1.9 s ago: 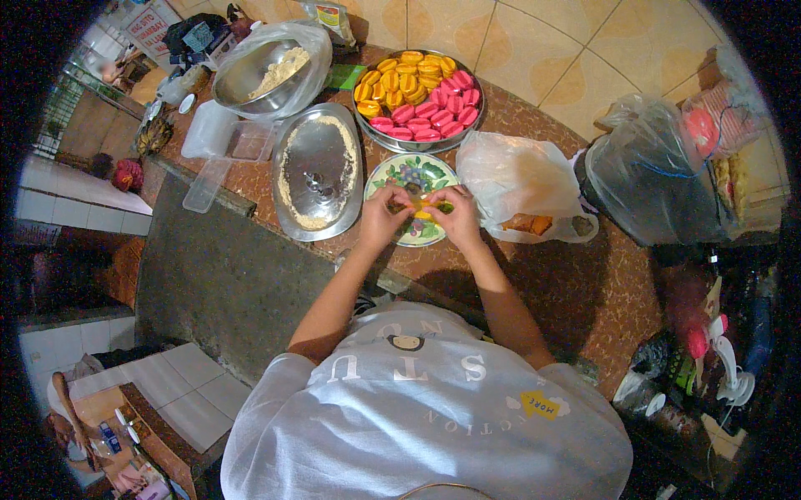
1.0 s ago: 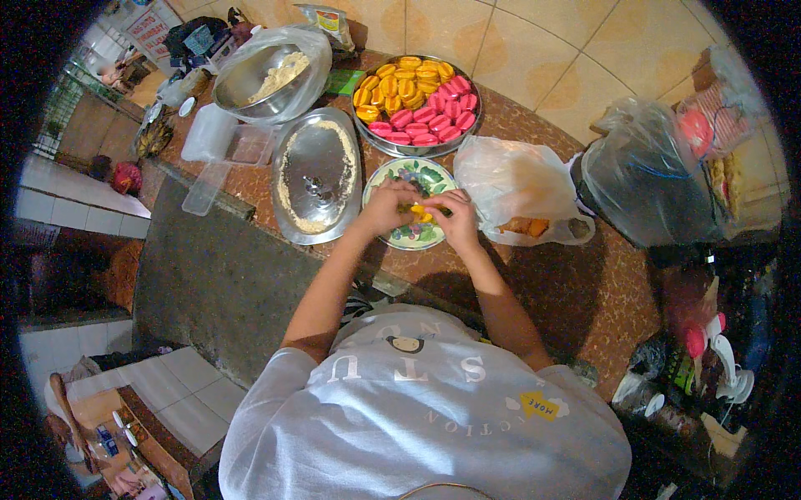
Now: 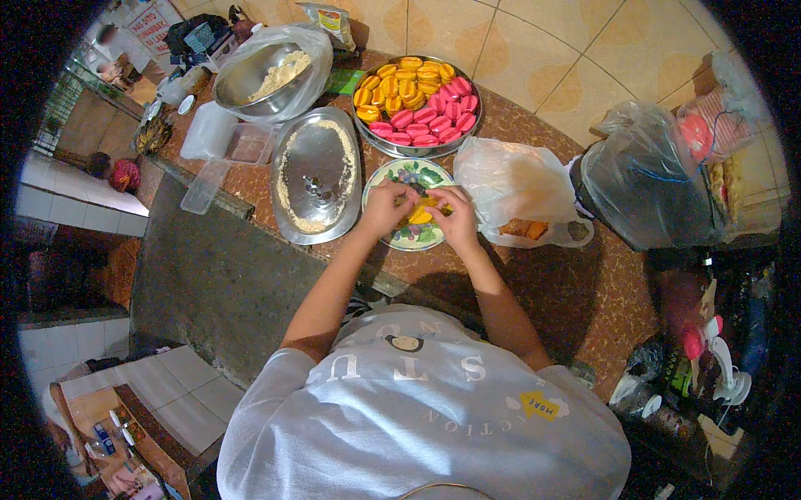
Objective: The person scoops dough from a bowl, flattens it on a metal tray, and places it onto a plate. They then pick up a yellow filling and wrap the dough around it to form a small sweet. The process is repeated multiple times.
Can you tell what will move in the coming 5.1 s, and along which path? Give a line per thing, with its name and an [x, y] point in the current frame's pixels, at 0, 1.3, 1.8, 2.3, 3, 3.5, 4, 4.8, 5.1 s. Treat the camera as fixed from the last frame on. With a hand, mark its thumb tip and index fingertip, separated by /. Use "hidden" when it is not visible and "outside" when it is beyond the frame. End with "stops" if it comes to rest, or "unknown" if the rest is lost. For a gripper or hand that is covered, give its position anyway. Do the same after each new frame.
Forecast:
left hand: [413, 201]/[413, 197] [417, 203]/[414, 197] [403, 196]/[404, 189] [398, 216]/[401, 204] [416, 227]/[418, 202] [414, 195]/[409, 175] [413, 199]/[411, 186] [409, 211]/[410, 197] [408, 211]/[406, 197]
right hand: [429, 208]/[430, 193] [428, 221]/[438, 203] [431, 226]/[434, 221] [433, 245]/[432, 241] [433, 244]/[433, 240] [431, 243]/[432, 238] [422, 218]/[427, 215] [424, 213]/[428, 207] [425, 212]/[429, 207]

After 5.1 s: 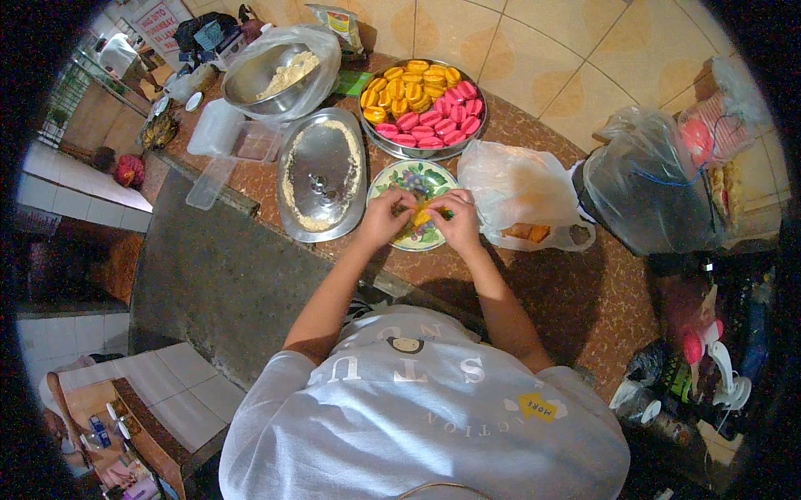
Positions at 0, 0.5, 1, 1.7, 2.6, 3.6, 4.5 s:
left hand: [412, 212]/[410, 198] [417, 215]/[418, 196] [418, 215]/[416, 197] [416, 215]/[420, 193] [415, 213]/[417, 207] [420, 224]/[423, 215] [418, 220]/[419, 214]

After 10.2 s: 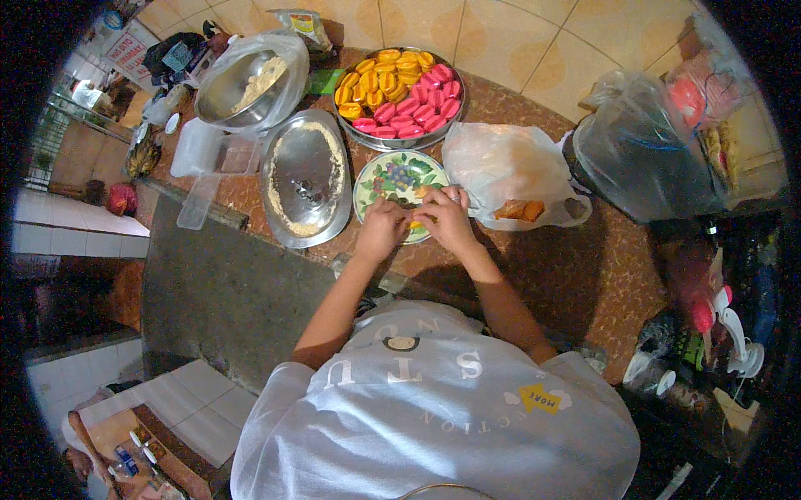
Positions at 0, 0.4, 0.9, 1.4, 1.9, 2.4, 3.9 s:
right hand: [418, 220]/[419, 215] [425, 216]/[425, 213] [419, 221]/[419, 215] [424, 218]/[426, 214] [424, 221]/[426, 216] [430, 218]/[432, 212] [421, 211]/[421, 197]

